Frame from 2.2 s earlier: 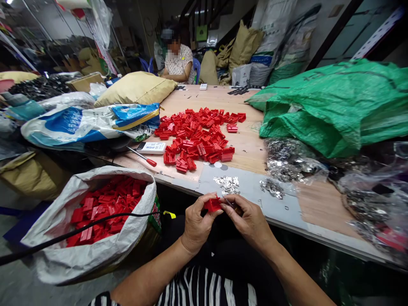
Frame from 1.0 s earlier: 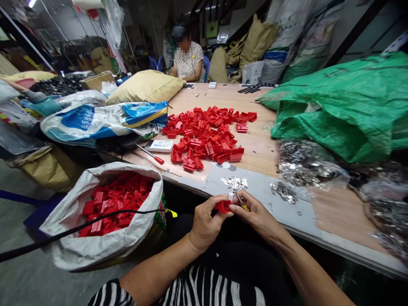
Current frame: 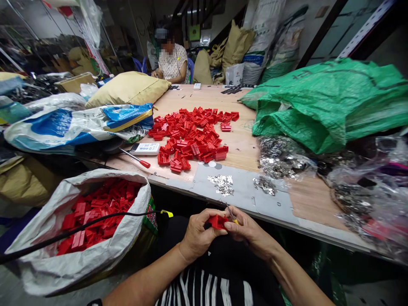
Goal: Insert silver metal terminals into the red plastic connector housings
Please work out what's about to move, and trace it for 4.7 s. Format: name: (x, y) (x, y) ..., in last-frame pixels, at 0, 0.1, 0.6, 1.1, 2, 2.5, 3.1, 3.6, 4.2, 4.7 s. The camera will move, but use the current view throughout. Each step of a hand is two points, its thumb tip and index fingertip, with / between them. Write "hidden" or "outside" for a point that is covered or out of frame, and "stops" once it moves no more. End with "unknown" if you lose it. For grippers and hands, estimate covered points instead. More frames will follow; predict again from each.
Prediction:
red plastic connector housing: (217, 222) (217, 221) (201, 200) (197, 196) (197, 191) stops
small yellow-handled pick tool: (233, 217) (231, 216) hidden hidden hidden (219, 184) (218, 193) (213, 194) (215, 194) (218, 189)
left hand: (228, 232)/(225, 216) (226, 231)/(223, 215) (206, 204)/(201, 195) (203, 200)/(198, 191) (202, 195)/(196, 182) (200, 189)/(196, 175) (204, 190)/(203, 179) (204, 189)/(202, 179) (205, 192)/(203, 180) (206, 195)/(201, 182)
right hand: (227, 222)/(230, 220) (227, 221)/(228, 219) (220, 192)/(219, 191) (219, 183)/(220, 185) (218, 185)/(217, 185) (214, 186)/(212, 185) (211, 198)/(210, 195) (210, 196)/(205, 198) (209, 198)/(211, 196) (210, 189)/(211, 190)

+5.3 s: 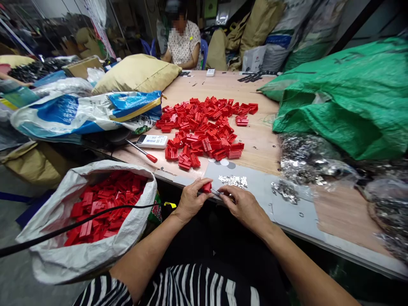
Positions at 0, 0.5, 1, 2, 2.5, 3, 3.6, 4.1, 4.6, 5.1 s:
red plastic connector housing: (207, 187) (207, 187) (207, 187) (210, 204) (194, 198) hidden hidden hidden hidden hidden
red plastic connector housing: hidden hidden hidden (193, 162) (193, 162) (194, 176) (196, 195) (222, 220) (229, 227) (231, 229)
small yellow-handled pick tool: (225, 194) (219, 195) (221, 197) (225, 205) hidden hidden hidden (303, 214) (308, 216) (312, 218)
left hand: (213, 194)/(213, 180) (214, 193)/(214, 180) (214, 194)/(213, 183) (205, 193)/(211, 196) (186, 190)/(193, 189) (174, 190)/(189, 189) (190, 192)/(200, 191) (223, 217)/(218, 207) (231, 226)/(224, 216) (231, 226)/(225, 216)
right hand: (223, 195)/(218, 191) (221, 195)/(215, 194) (218, 194)/(214, 195) (222, 210)/(211, 198) (199, 200)/(197, 199) (185, 170)/(180, 163) (206, 209)/(198, 206) (292, 208)/(287, 205) (295, 203)/(295, 202) (303, 217)/(297, 212)

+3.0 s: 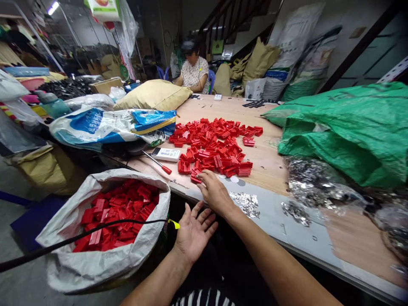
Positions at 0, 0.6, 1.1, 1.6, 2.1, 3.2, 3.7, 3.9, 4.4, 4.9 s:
red plastic connector housing: (210, 190) (212, 209) (237, 237) (245, 245) (246, 247) (247, 248) (259, 235) (258, 233) (258, 240) (256, 241)
small yellow-handled pick tool: hidden hidden (316, 238) (321, 241) (326, 243) (333, 245) (307, 240) (286, 244) (275, 243) (281, 241)
small silver metal terminal: hidden hidden hidden hidden hidden hidden (287, 233) (269, 239) (262, 235) hidden
left hand: (188, 203)/(202, 203) (204, 206)/(213, 207) (238, 234)/(231, 224) (246, 245)/(238, 234) (246, 245)/(238, 234) (247, 245)/(238, 234) (267, 245)/(256, 225) (264, 242)/(257, 222) (264, 249)/(263, 229) (258, 246)/(259, 229)
right hand: (199, 184)/(194, 177) (221, 224)/(213, 221) (305, 231)/(299, 227) (306, 226)/(306, 226) (317, 241)/(310, 236) (321, 238)/(314, 234) (295, 237)/(289, 234) (279, 242)/(272, 239) (267, 240)/(259, 238) (269, 238)/(267, 237)

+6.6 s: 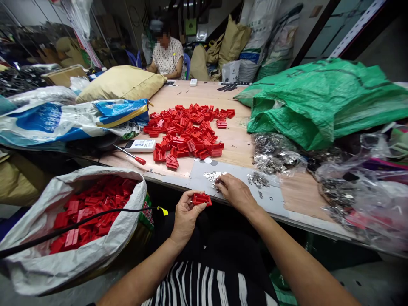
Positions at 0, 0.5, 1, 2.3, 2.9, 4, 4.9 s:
red plastic connector housing: (202, 200) (199, 196) (202, 195) (206, 194) (200, 187) (202, 188) (200, 199)
small yellow-handled pick tool: (226, 204) (223, 196) (219, 190) (223, 191) (216, 195) hidden (213, 198)
left hand: (205, 202)/(200, 193) (203, 199)/(198, 191) (210, 200)/(205, 189) (209, 199)/(205, 182) (205, 193)/(205, 181) (207, 193)/(209, 182) (196, 192)/(200, 194)
right hand: (218, 184)/(216, 184) (217, 179)/(216, 178) (211, 189)/(209, 189) (214, 191)/(215, 191) (214, 196)/(210, 194) (212, 194)/(208, 195) (210, 203)/(200, 193)

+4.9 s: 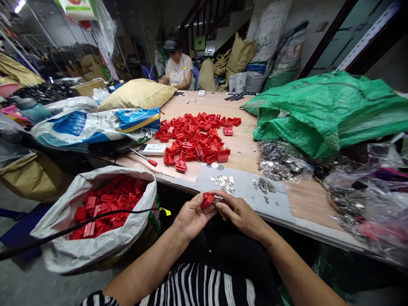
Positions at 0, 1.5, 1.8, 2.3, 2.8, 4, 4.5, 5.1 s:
red plastic connector housing: (180, 167) (181, 166) (187, 179) (207, 208) (208, 209) (219, 212) (221, 216) (221, 217)
small yellow-handled pick tool: (220, 198) hidden (196, 182) (230, 207) (256, 199) (245, 208) (238, 209) (235, 212)
left hand: (204, 193)/(207, 194) (177, 193)/(188, 194) (183, 193)/(190, 191) (207, 206)/(208, 203) (209, 206)/(209, 199) (216, 202)/(224, 199) (220, 206)/(226, 201) (220, 207)/(227, 205)
right hand: (217, 203)/(208, 193) (184, 172)/(183, 166) (190, 183)/(190, 178) (223, 208)/(221, 203) (252, 196)/(249, 197) (236, 207)/(233, 208) (231, 209)/(228, 211) (228, 211)/(222, 212)

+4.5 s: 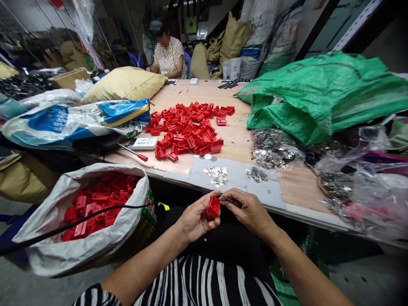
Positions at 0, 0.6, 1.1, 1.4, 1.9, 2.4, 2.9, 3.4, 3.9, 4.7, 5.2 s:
red plastic connector housing: (213, 207) (213, 208) (212, 208) (213, 212) (215, 205) (213, 205) (213, 210) (215, 215) (205, 199) (197, 192) (203, 193)
small yellow-handled pick tool: (229, 200) (227, 203) (234, 193) (229, 200) (230, 197) (231, 199) (228, 205) (230, 210) (228, 191) hidden hidden
left hand: (212, 197)/(218, 192) (212, 199)/(219, 196) (210, 197)/(217, 194) (213, 200)/(221, 199) (211, 195)/(216, 190) (219, 209)/(219, 199) (220, 215)/(220, 206) (223, 221)/(222, 210) (208, 203)/(206, 192) (201, 196)/(197, 184) (206, 194)/(203, 180)
right hand: (222, 200)/(220, 202) (220, 202)/(214, 203) (223, 197)/(221, 198) (217, 205)/(227, 207) (219, 201)/(226, 202) (221, 201)/(224, 203) (218, 207)/(224, 206) (222, 211)/(225, 210) (216, 192)/(216, 193) (215, 190)/(212, 190) (215, 194)/(213, 197)

